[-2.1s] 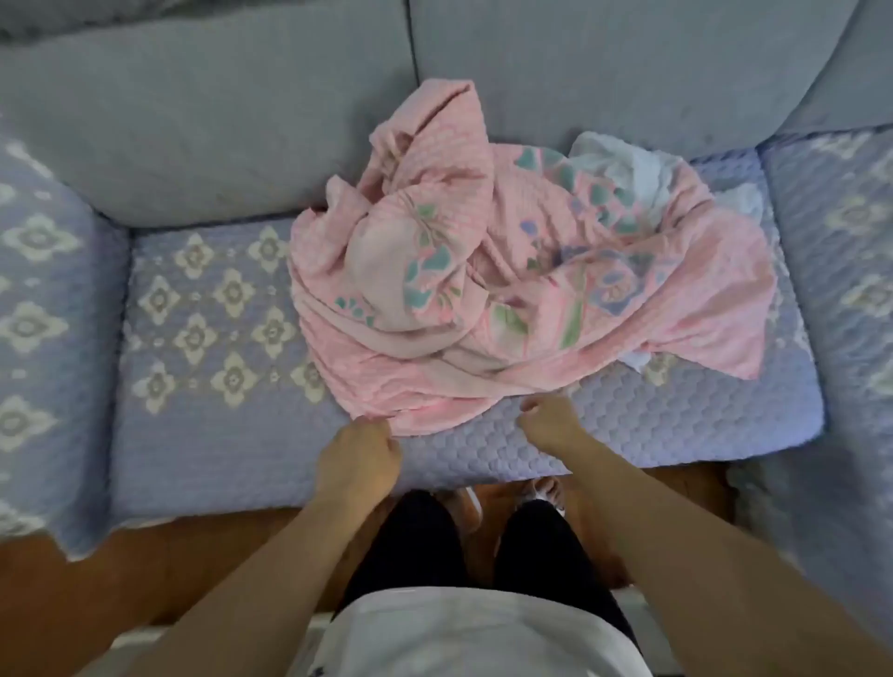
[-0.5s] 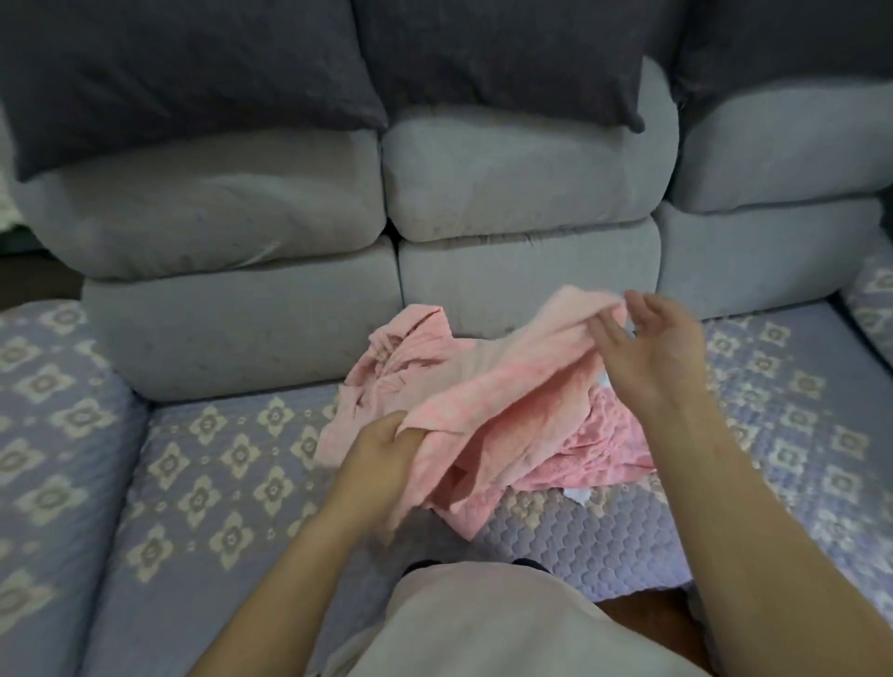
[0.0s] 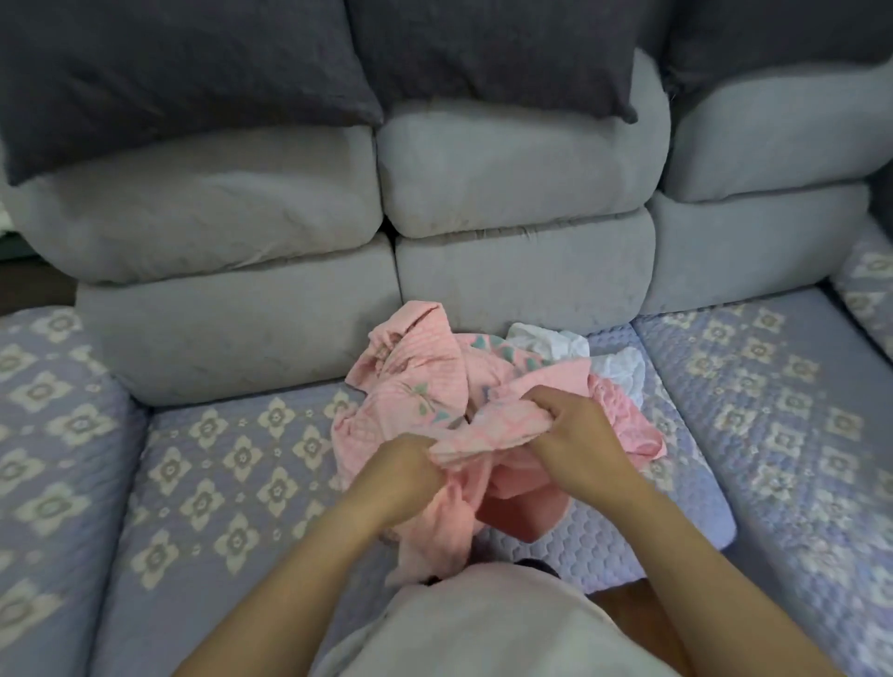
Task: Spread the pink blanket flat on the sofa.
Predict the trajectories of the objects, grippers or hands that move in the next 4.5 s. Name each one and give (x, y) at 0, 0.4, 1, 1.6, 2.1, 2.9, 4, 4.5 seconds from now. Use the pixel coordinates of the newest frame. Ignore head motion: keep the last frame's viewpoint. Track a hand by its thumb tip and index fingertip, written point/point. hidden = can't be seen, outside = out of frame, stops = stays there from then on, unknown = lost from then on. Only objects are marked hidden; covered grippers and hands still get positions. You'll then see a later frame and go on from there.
pink floral blanket: (467, 426) (516, 417) (698, 322) (809, 184) (609, 482) (619, 484) (891, 136) (506, 286)
left hand: (445, 468)/(452, 451) (416, 479)/(421, 490) (616, 314)/(607, 265) unknown
right hand: (528, 439)/(514, 429) (664, 341)/(658, 312) outside unknown

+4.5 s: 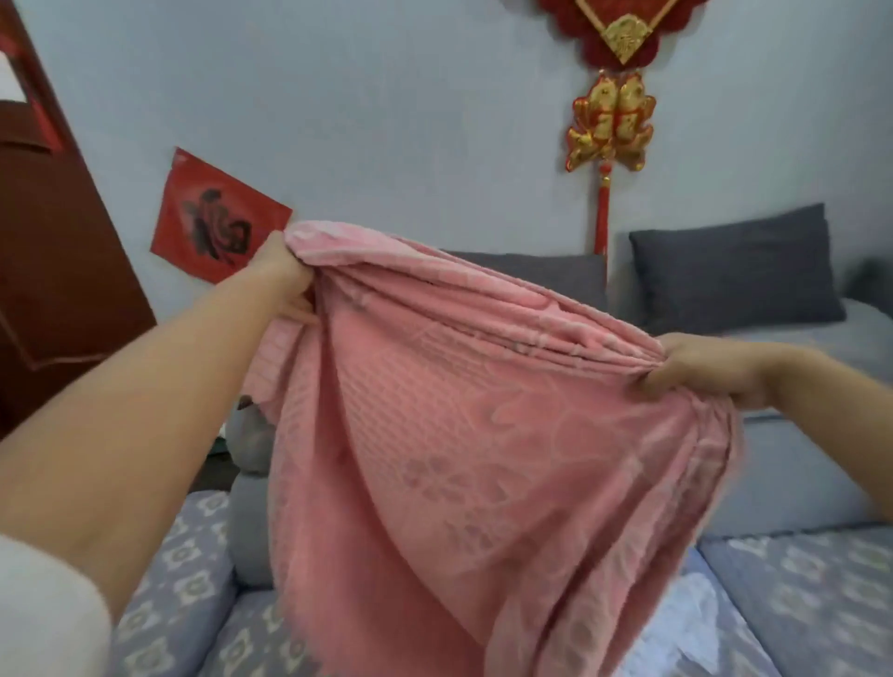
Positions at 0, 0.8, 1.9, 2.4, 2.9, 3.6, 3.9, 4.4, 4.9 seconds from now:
pink floral blanket: (481, 461) outside (808, 622) (641, 619) (703, 582) (726, 575) (851, 582) (812, 583) (744, 572)
left hand: (315, 266)/(315, 266) outside outside outside (615, 637)/(557, 611) (566, 478)/(574, 488) (633, 434)/(650, 436) (699, 547)/(692, 522) (639, 543)/(629, 539)
right hand: (645, 402)/(608, 388) outside (789, 666)/(782, 676) (580, 645)/(582, 649) (599, 565)/(592, 558) (724, 420)/(727, 395) (648, 528)/(653, 473) (750, 368)/(740, 370) (748, 322)/(735, 322)

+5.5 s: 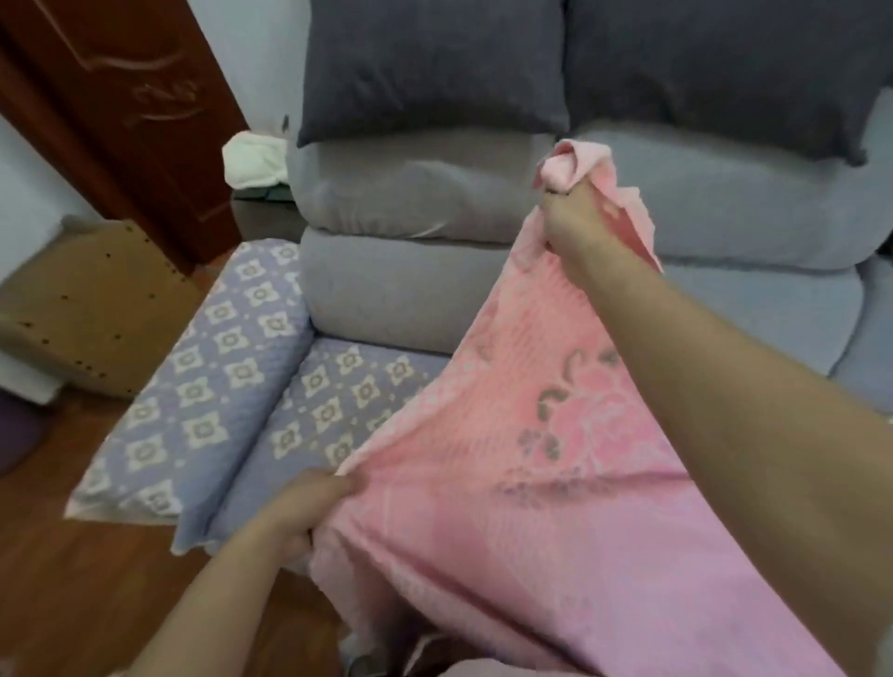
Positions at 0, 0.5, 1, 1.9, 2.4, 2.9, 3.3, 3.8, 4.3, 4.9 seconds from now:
pink floral blanket: (572, 482) (579, 507) (630, 502) (551, 465) (485, 381) (461, 414) (448, 405) (461, 432) (484, 495) (517, 488)
left hand: (365, 487)/(365, 495) (383, 530)/(391, 543) (400, 483)/(404, 498) (457, 377)/(454, 379) unknown
right hand: (540, 190)/(537, 171) (446, 628)/(459, 606) (476, 552)/(467, 535) (425, 538)/(405, 553) (349, 484)/(339, 494) (300, 447)/(286, 460) (298, 461)/(311, 461) (383, 593)/(401, 587) (317, 664)/outside (360, 663)/(380, 602)

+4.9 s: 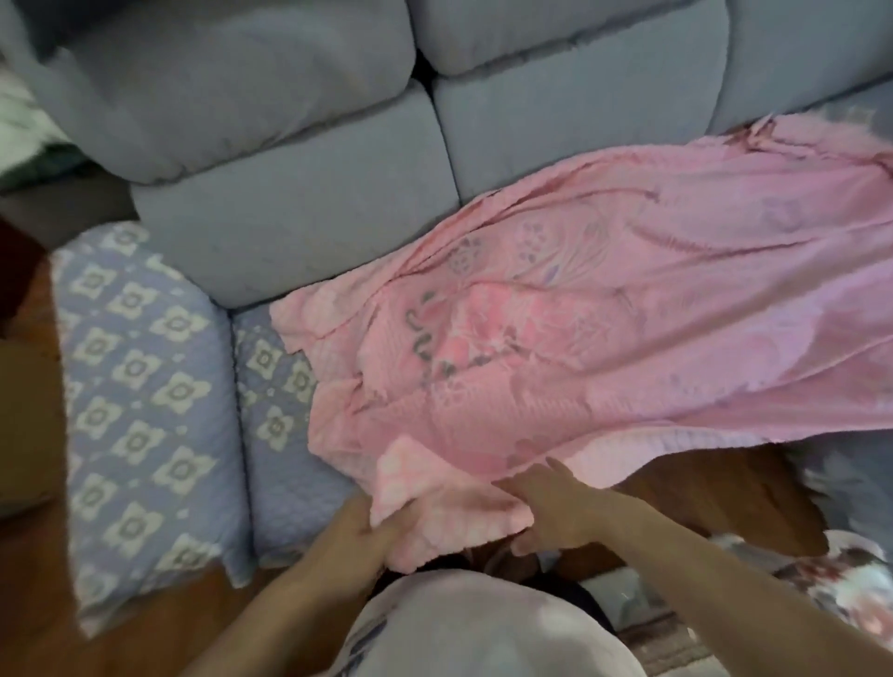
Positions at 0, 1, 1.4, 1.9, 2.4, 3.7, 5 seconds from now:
pink floral blanket: (579, 314) (568, 316) (568, 316) (568, 316) (568, 316) outside outside
left hand: (425, 498)/(428, 513) (483, 360)/(481, 368) (775, 307)/(764, 313) (853, 199)/(858, 201) (827, 175)/(815, 175) outside outside/(891, 162)
right hand: (515, 539)/(493, 488) (756, 422)/(762, 425) outside outside outside/(890, 176) outside outside

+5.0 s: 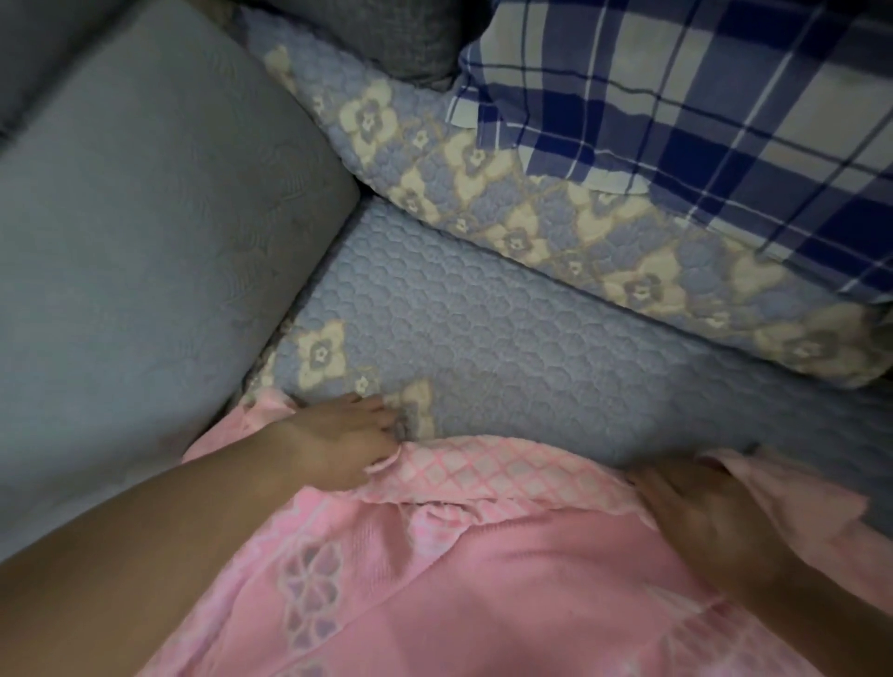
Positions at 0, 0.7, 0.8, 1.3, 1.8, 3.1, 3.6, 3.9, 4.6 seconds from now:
pink floral blanket: (495, 579) (488, 500) (504, 478) (502, 480) (498, 442) outside outside outside outside
left hand: (377, 467)/(378, 456) (401, 286)/(380, 268) (389, 278)/(381, 239) (401, 372)/(384, 361) (402, 259)/(395, 251) outside outside outside outside/(674, 623)
right hand: (658, 493)/(643, 483) (695, 356)/(696, 345) (679, 343)/(685, 342) (677, 373)/(680, 380) (673, 385)/(678, 383) outside outside (853, 649)/(796, 586) outside

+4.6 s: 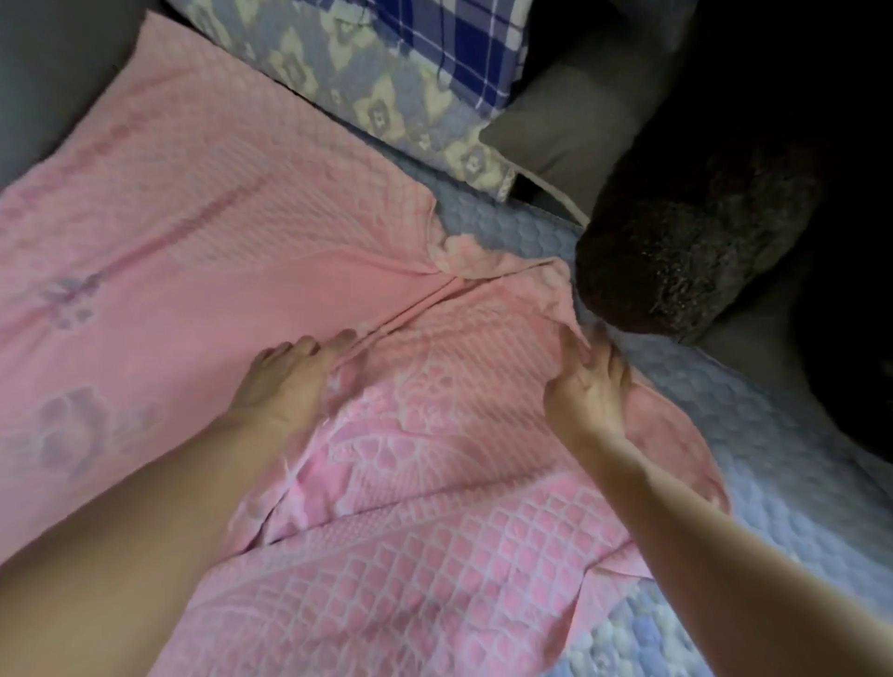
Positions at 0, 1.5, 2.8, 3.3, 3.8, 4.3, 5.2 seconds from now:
pink floral blanket: (321, 363) (422, 392) (155, 459) hidden outside outside (110, 289)
left hand: (339, 387)/(348, 333) (473, 292)/(510, 251) (318, 674)/(326, 638) unknown
right hand: (567, 393)/(569, 334) (629, 461)/(657, 442) (763, 552)/(747, 525) unknown

